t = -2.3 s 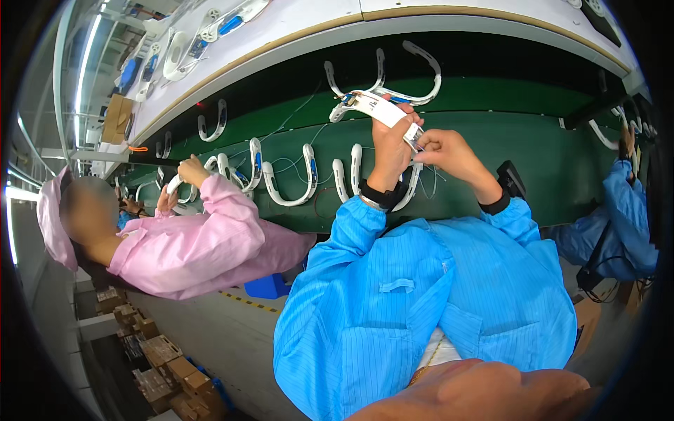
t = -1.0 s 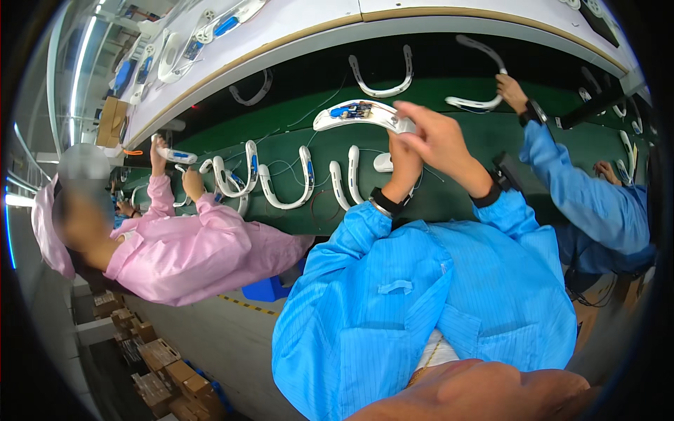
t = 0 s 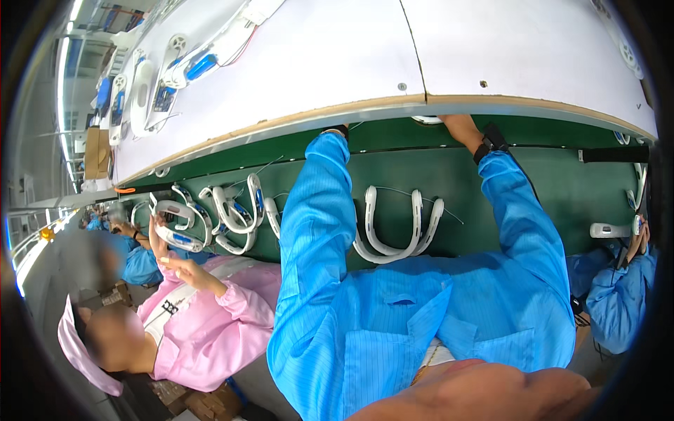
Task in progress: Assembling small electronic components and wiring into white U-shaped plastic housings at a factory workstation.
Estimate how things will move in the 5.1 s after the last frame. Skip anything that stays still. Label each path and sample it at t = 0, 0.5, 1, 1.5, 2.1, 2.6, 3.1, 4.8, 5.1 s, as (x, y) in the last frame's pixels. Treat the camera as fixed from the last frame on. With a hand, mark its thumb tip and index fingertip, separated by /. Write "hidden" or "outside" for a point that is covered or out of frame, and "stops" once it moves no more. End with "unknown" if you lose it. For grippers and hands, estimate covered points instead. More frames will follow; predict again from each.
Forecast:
white U-shaped plastic housing: (427, 120) (473, 241) stops
white U-shaped plastic housing: (467, 142) (483, 127) (476, 164) (465, 188) (471, 168) (452, 164) (453, 177) (438, 178) (436, 179)
left hand: (366, 106)/(360, 100) (486, 151)/(485, 141) (481, 187)/(481, 163) (470, 208)/(470, 187) (491, 199)/(483, 177) (470, 178)/(465, 165) (452, 184)/(466, 175) (467, 200)/(449, 169) (464, 199)/(445, 167)
right hand: (446, 125)/(441, 116) (505, 134)/(502, 116) (551, 181)/(538, 177) (572, 177)/(557, 152) (499, 201)/(503, 213) (514, 205)/(510, 214) (491, 220)/(488, 222) (471, 211)/(473, 205) (476, 210)/(475, 204)

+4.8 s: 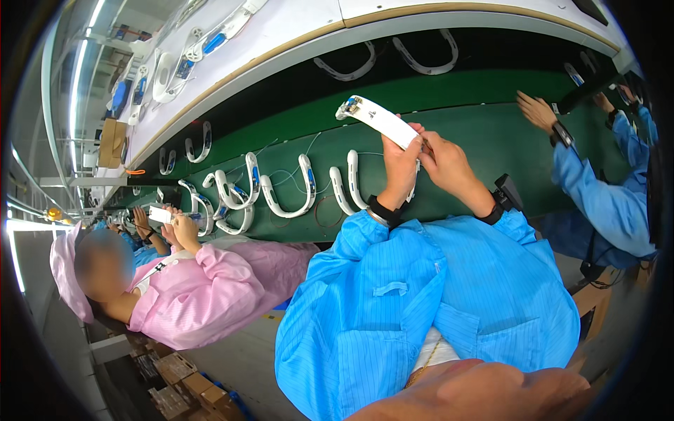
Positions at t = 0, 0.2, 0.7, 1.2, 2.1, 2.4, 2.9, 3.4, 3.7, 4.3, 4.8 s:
white U-shaped plastic housing: (388, 122) (385, 123) (386, 125) (389, 124) (383, 124) (384, 122) (383, 114) (384, 123) (383, 122) (379, 117) (377, 113)
left hand: (419, 141)/(399, 119) (416, 140)/(395, 117) (409, 137)/(396, 118) (403, 135)/(399, 116) (402, 135)/(395, 115) (402, 135)/(396, 114) (412, 139)/(401, 115) stops
right hand: (424, 150)/(425, 144) (429, 149)/(426, 141) (420, 147)/(418, 137) (422, 141)/(422, 128) (420, 142)/(419, 121) (419, 137)/(420, 119) (424, 140)/(420, 121) (427, 138)/(432, 113) (423, 140)/(421, 119) (418, 138)/(415, 115) (419, 123)/(418, 104)

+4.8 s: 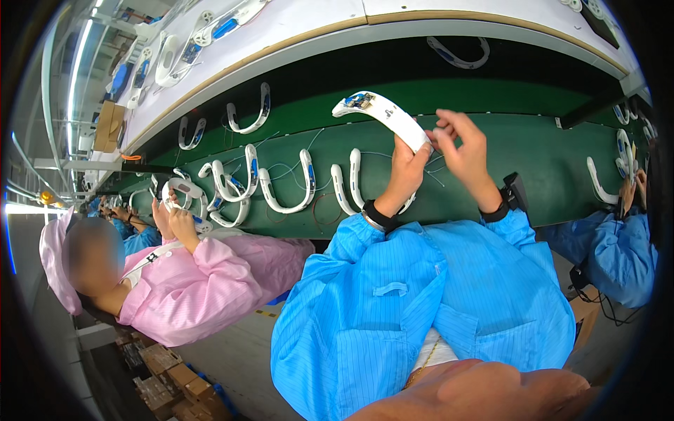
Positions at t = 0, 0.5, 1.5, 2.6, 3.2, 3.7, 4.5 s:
white U-shaped plastic housing: (398, 119) (418, 125) (386, 125) (405, 117) (399, 112) (399, 116) (403, 118)
left hand: (428, 148)/(415, 120) (435, 163)/(433, 137) (350, 103)/(371, 100) (367, 102)/(392, 95) (374, 106)/(386, 91) (375, 109)/(387, 94) (427, 133)/(408, 109)
right hand: (441, 134)/(441, 115) (418, 113)/(409, 96) (448, 146)/(424, 157) (424, 160)/(429, 174) (423, 147)/(427, 163) (426, 145)/(429, 161) (427, 148)/(431, 140)

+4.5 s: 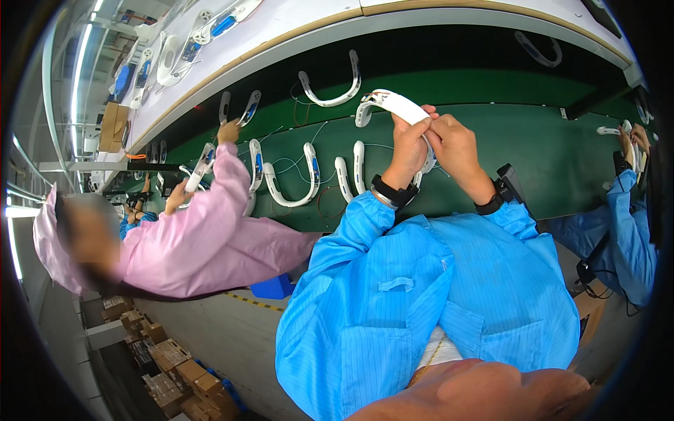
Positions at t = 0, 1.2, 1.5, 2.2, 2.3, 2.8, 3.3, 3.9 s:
white U-shaped plastic housing: (400, 105) (391, 105) (418, 105) (470, 89) (476, 89) (488, 73) stops
white U-shaped plastic housing: (332, 103) (332, 103) (332, 103) (332, 103) (372, 57) (378, 25) (365, 93) (356, 128)
left hand: (426, 122)/(407, 98) (425, 124)/(409, 105) (441, 138)/(434, 110) (435, 88)/(430, 73) (412, 99)/(406, 89) (396, 68)/(396, 63) (345, 81)/(354, 76) (339, 102)/(366, 86)
right hand: (427, 136)/(431, 129) (428, 132)/(426, 111) (406, 97)/(401, 84) (482, 80)/(486, 79) (489, 78)/(491, 80) (430, 99)/(430, 76) (416, 133)/(414, 112) (472, 83)/(460, 84)

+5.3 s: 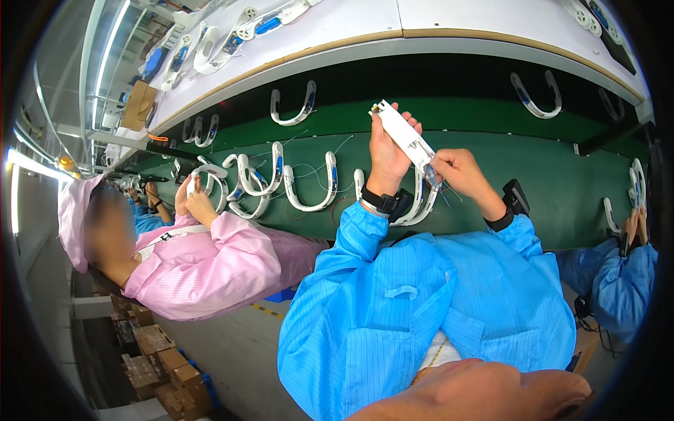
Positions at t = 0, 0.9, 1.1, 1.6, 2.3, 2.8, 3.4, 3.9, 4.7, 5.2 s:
left hand: (373, 117)/(397, 108) (372, 120)/(397, 111) (374, 121)/(398, 111) (395, 129)/(400, 111) (416, 136)/(402, 114) (414, 138)/(401, 114) (419, 140)/(404, 113) (414, 138)/(401, 116) (424, 141)/(412, 116) (433, 148)/(422, 124)
right hand: (435, 166)/(438, 176) (437, 165)/(441, 177) (436, 164)/(441, 175) (435, 160)/(439, 153) (438, 154)/(439, 147) (441, 155)/(442, 152) (445, 159)/(446, 157) (439, 152)/(441, 144) (447, 160)/(444, 135) (445, 155)/(441, 128)

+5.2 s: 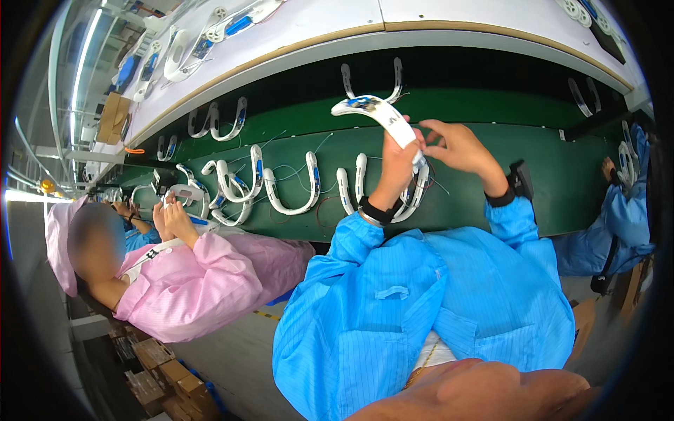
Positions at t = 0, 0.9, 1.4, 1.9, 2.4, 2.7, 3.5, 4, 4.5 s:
white U-shaped plastic housing: (392, 120) (420, 130) (394, 133) (377, 126) (389, 126) (393, 125) (394, 125) stops
left hand: (417, 143)/(405, 119) (431, 136)/(437, 124) (372, 104)/(373, 98) (332, 108)/(351, 101) (355, 110)/(383, 100) (363, 110)/(391, 100) (367, 109)/(395, 101) unknown
right hand: (430, 150)/(425, 122) (437, 62)/(430, 76) (451, 176)/(431, 174) (514, 153)/(504, 158) (425, 185)/(433, 193) (425, 184)/(435, 196) (435, 179)/(441, 191) (435, 179)/(441, 191) (435, 167)/(441, 181)

